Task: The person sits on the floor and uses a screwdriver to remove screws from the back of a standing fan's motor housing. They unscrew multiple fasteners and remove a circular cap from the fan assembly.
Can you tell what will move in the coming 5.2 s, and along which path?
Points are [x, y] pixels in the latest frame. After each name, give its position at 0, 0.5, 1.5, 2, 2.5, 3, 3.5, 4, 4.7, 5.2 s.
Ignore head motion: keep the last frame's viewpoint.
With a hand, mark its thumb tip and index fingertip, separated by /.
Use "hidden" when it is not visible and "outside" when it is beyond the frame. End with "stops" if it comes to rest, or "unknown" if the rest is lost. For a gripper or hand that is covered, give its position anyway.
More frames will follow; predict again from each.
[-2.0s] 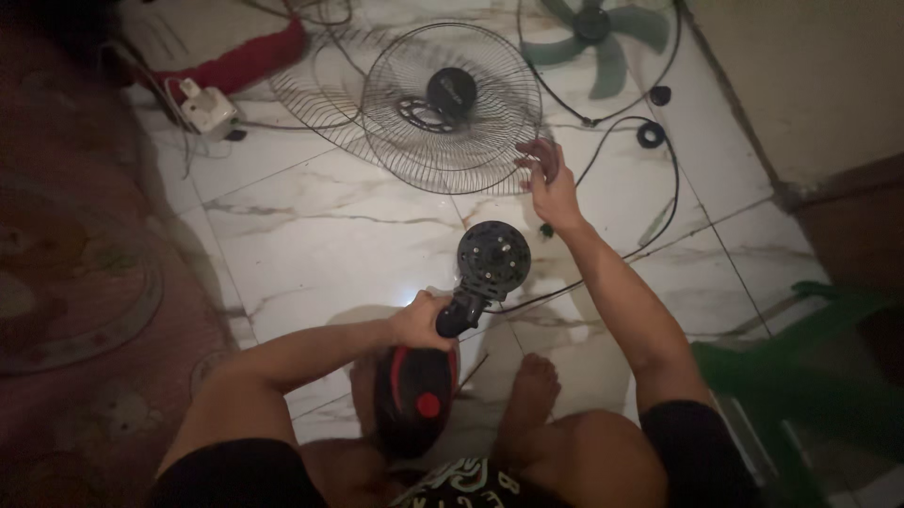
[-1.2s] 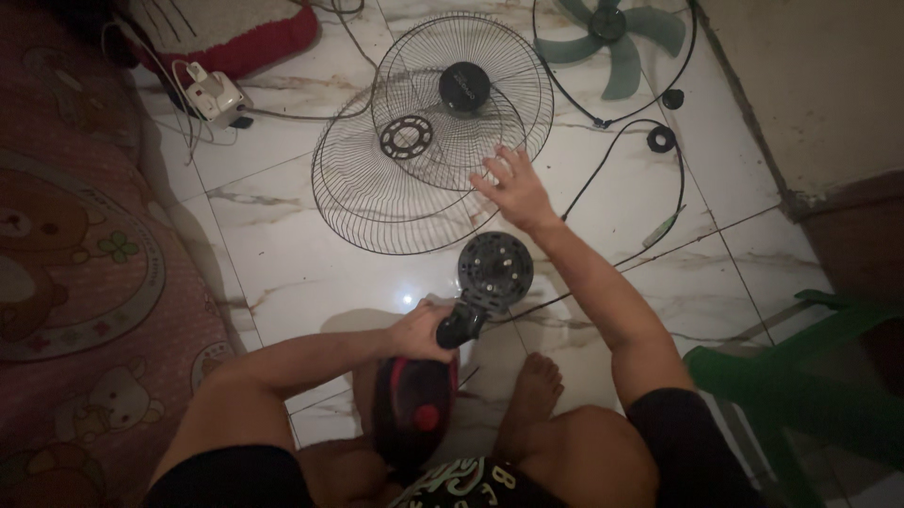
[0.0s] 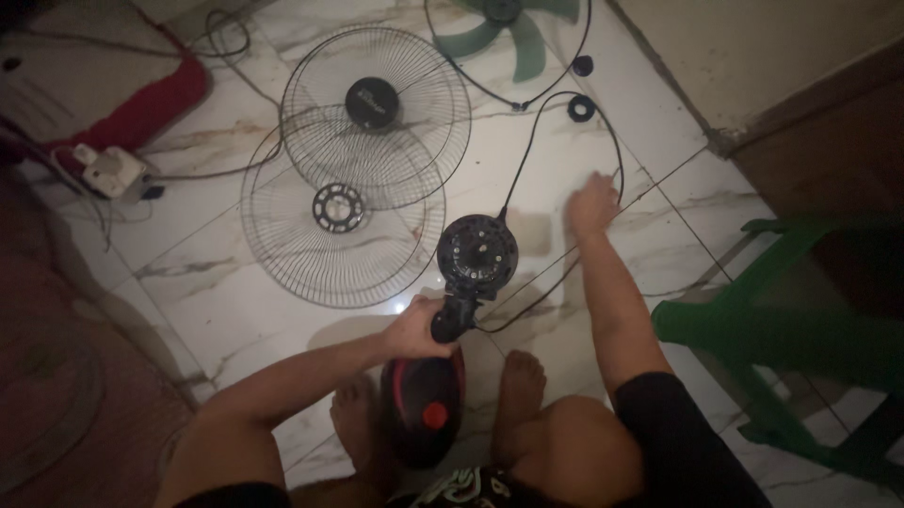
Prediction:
black and red fan body with motor housing: [446, 327] [461, 311] [465, 268] [466, 274] [447, 273] [434, 281] [425, 279] [411, 299] [486, 269] [499, 232]
wire fan grille with open ring hub: [338, 209] [338, 209] [338, 209] [338, 209] [338, 209] [338, 209] [338, 209] [367, 204] [579, 149] [629, 147]
small green-handled screwdriver: [608, 186] [631, 176] [615, 87] [607, 40] hidden hidden hidden [607, 308] stops
small round black cap: [582, 65] [582, 65] [603, 24] [608, 29] [592, 174] [593, 395] stops
black plastic ring nut: [581, 109] [581, 109] [610, 43] [603, 127] [597, 205] [590, 279] [583, 278] [590, 289] stops
left hand: [453, 347]/[454, 319] [466, 332]/[466, 303] [472, 287]/[471, 254] [473, 291]/[471, 266] [459, 292]/[449, 254] [447, 298]/[444, 272] [439, 296]/[429, 266] [428, 317]/[416, 282] [497, 290]/[495, 259] [513, 251]/[508, 226]
right hand: [579, 193]/[597, 175] [623, 185]/[638, 184] [591, 54]/[621, 20] [581, 73]/[607, 52] [571, 211]/[579, 184] [570, 287]/[583, 277] [561, 279]/[592, 253] [474, 192]/[464, 210] [646, 223]/[623, 230] [674, 236]/[651, 226]

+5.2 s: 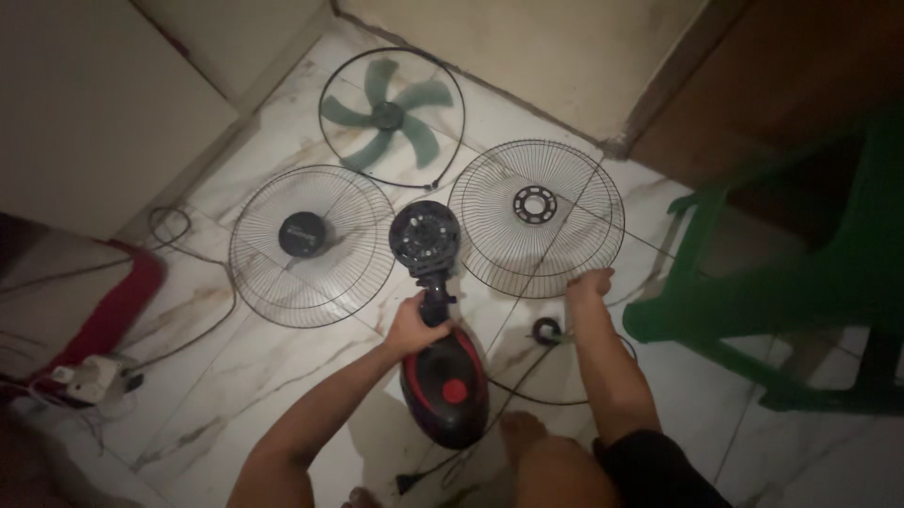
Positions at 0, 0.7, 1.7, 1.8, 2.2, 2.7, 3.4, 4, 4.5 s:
black and red fan body with motor housing: [434, 310] [414, 343] [412, 365] [411, 363] [416, 358] [423, 375] [426, 359] stops
small green-handled screwdriver: [575, 356] [575, 356] [575, 356] [575, 356] [575, 356] [575, 356] [575, 356] [575, 356] [574, 374]
small round black cap: [530, 454] [530, 454] [521, 488] [543, 457] [497, 283] [454, 233] stops
black plastic ring nut: [545, 330] [545, 330] [545, 330] [545, 330] [545, 330] [545, 330] [560, 325] [474, 252] [463, 257]
left hand: [450, 325]/[442, 302] [426, 362]/[424, 335] [419, 387]/[419, 353] [417, 383]/[420, 355] [428, 375]/[417, 350] [436, 391]/[424, 363] [438, 376]/[432, 350] stops
right hand: [611, 271]/[589, 266] [615, 330]/[615, 322] [521, 469]/[550, 465] [541, 440]/[562, 444] [494, 291]/[499, 278] [480, 242]/[479, 225] [545, 335]/[568, 311] [480, 268]/[488, 251] [571, 388]/[572, 365]

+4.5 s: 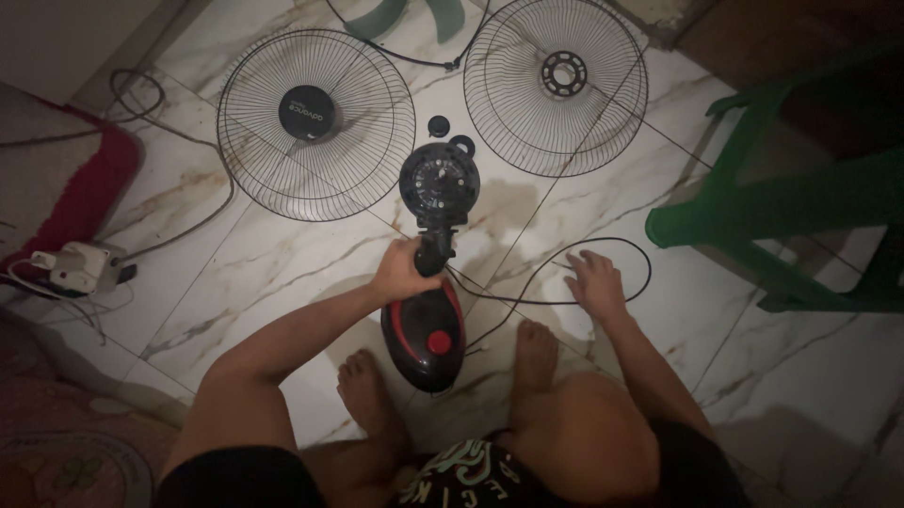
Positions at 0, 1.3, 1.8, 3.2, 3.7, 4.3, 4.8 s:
black and red fan body with motor housing: [429, 261] [437, 272] stops
small green-handled screwdriver: [572, 267] [474, 187] [470, 186] [513, 187] [471, 188] [462, 182] [461, 188]
left hand: [442, 278]/[432, 251] [451, 283]/[426, 252] [449, 272]/[432, 269] [422, 239]/[402, 172] stops
right hand: [570, 280]/[572, 258] [462, 193]/[453, 190] [457, 195]/[452, 192] [504, 195]/[503, 186] [461, 197]/[463, 194] [456, 168]/[467, 168] [448, 171]/[462, 176]

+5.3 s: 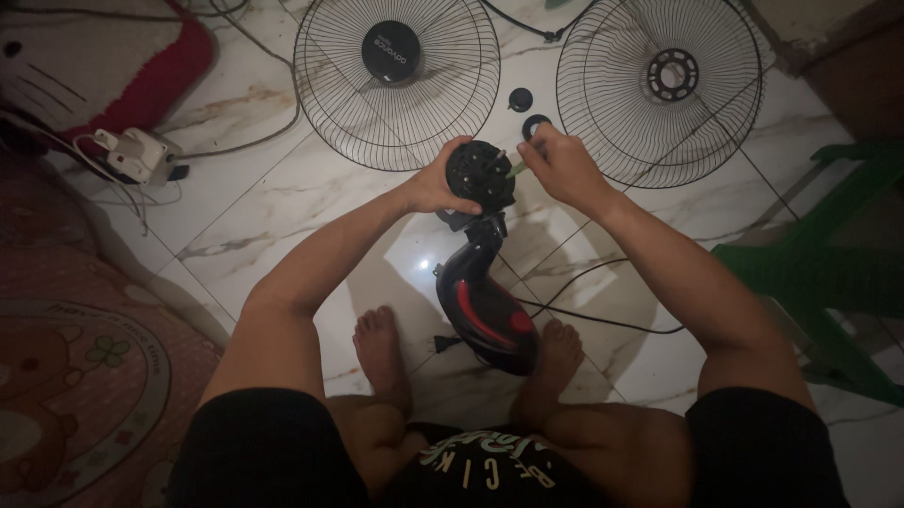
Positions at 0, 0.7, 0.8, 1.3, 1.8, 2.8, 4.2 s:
right hand: [520, 147]/[533, 152] [509, 149]/[534, 169] [511, 159]/[536, 184] [524, 163]/[543, 186] [515, 178]/[527, 171] [518, 172]/[519, 191] [513, 177]/[517, 176]

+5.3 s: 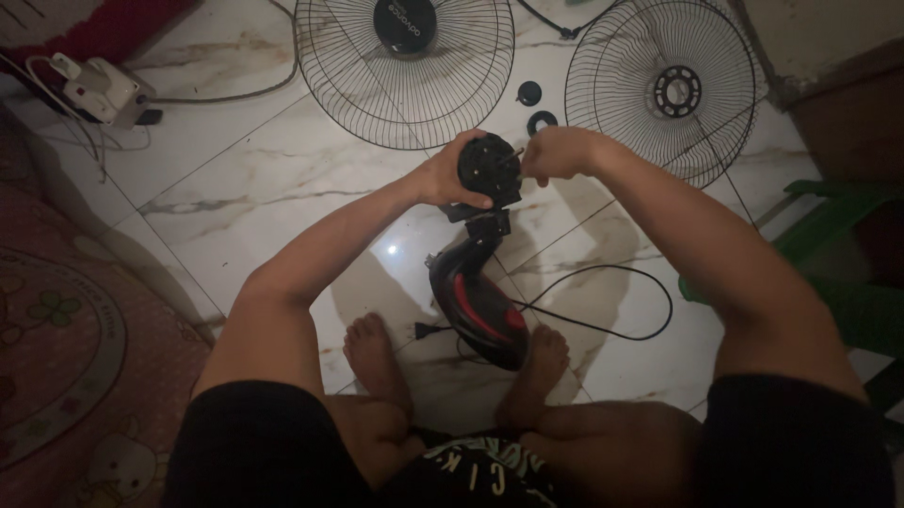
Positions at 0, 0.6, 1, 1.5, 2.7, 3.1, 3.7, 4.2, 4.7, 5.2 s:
right hand: [524, 176]/[537, 184] [534, 167]/[549, 180] [521, 168]/[533, 178] [535, 172]/[526, 172] [524, 150]/[534, 132] [530, 163]/[525, 134] [520, 149]/[532, 141] [519, 139]/[523, 123] [531, 151]/[528, 136] [543, 160]/[529, 151]

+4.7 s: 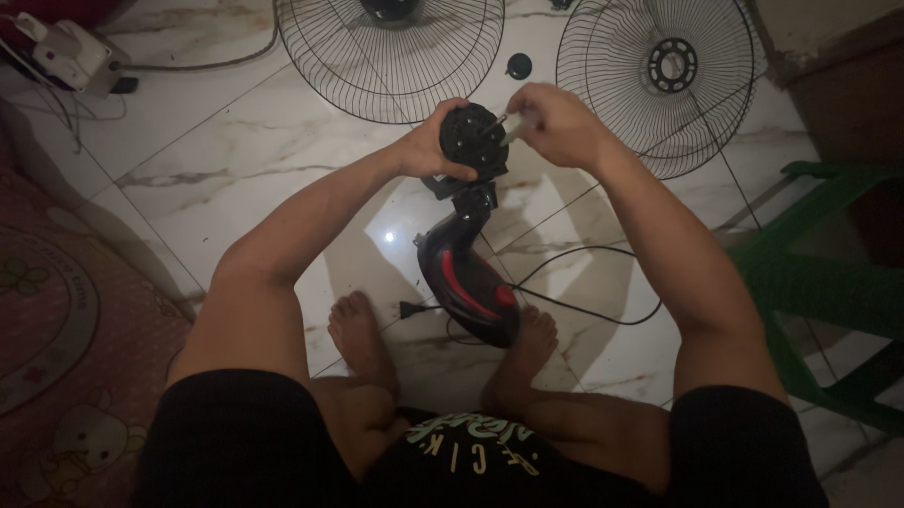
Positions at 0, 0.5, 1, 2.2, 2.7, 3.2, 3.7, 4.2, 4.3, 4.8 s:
small green-handled screwdriver: [511, 135] [517, 142] [493, 147] [483, 136] [481, 134] [502, 137] [549, 129] [546, 124] [539, 124] [508, 129]
right hand: [519, 128]/[516, 113] [531, 139]/[517, 129] [509, 153]/[500, 149] [484, 159]/[490, 154] [481, 157]/[492, 155] [497, 151]/[498, 150] [537, 148]/[537, 145] [538, 140]/[533, 132] [549, 145]/[537, 130] [520, 122]/[529, 122]

